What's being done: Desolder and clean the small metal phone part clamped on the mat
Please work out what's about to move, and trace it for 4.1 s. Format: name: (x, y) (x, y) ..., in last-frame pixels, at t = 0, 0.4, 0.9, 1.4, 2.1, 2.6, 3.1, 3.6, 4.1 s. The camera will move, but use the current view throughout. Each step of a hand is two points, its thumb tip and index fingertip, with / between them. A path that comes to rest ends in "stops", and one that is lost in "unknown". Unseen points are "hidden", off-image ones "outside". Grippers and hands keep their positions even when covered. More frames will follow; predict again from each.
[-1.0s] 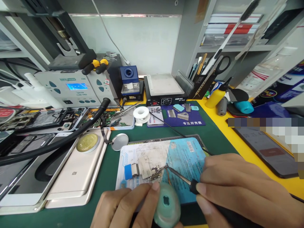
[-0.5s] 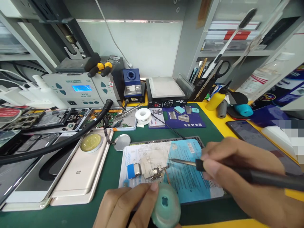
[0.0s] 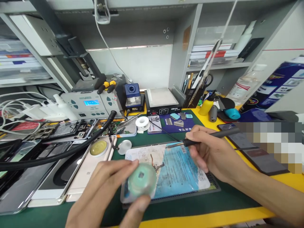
black-handled soldering iron: (204, 138) (205, 135) (209, 149) (211, 157) (212, 153) (201, 162) (197, 165) (196, 165) (196, 169)
green desoldering wick spool: (142, 180) (158, 162) (158, 163) (157, 163) (156, 163) stops
left hand: (133, 183)/(138, 165) (156, 170)/(157, 154) (154, 169)/(157, 157) (154, 168)/(157, 156) (152, 169)/(154, 156) (151, 168)/(152, 155) (151, 170)/(152, 155) (152, 166)/(153, 155) (151, 167)/(152, 154)
right hand: (184, 133)/(199, 144) (182, 133)/(190, 140) (179, 149)/(182, 150) (177, 152)/(177, 156) (181, 148)/(179, 148) (187, 157)/(185, 154) (189, 159)/(180, 157) (188, 160)/(179, 157) (192, 163)/(182, 163)

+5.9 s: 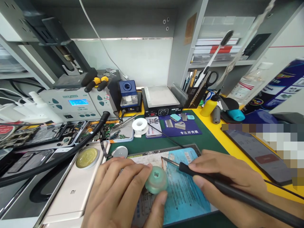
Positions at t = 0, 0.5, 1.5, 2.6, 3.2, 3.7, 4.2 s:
black-handled soldering iron: (216, 184) (219, 177) (214, 152) (205, 148) (204, 144) (206, 143) (201, 143)
green desoldering wick spool: (156, 179) (156, 179) (156, 179) (153, 176) (150, 174) (152, 174) hidden
left hand: (150, 184)/(154, 170) (150, 185)/(153, 171) (151, 187)/(154, 173) (150, 179)/(150, 168) (150, 177)/(148, 167) (149, 177)/(149, 167) unknown
right hand: (199, 177)/(194, 172) (195, 167)/(190, 165) (193, 145)/(193, 158) (191, 150)/(196, 152) (191, 146)/(194, 145) (192, 145)/(197, 145) (187, 143)/(199, 150)

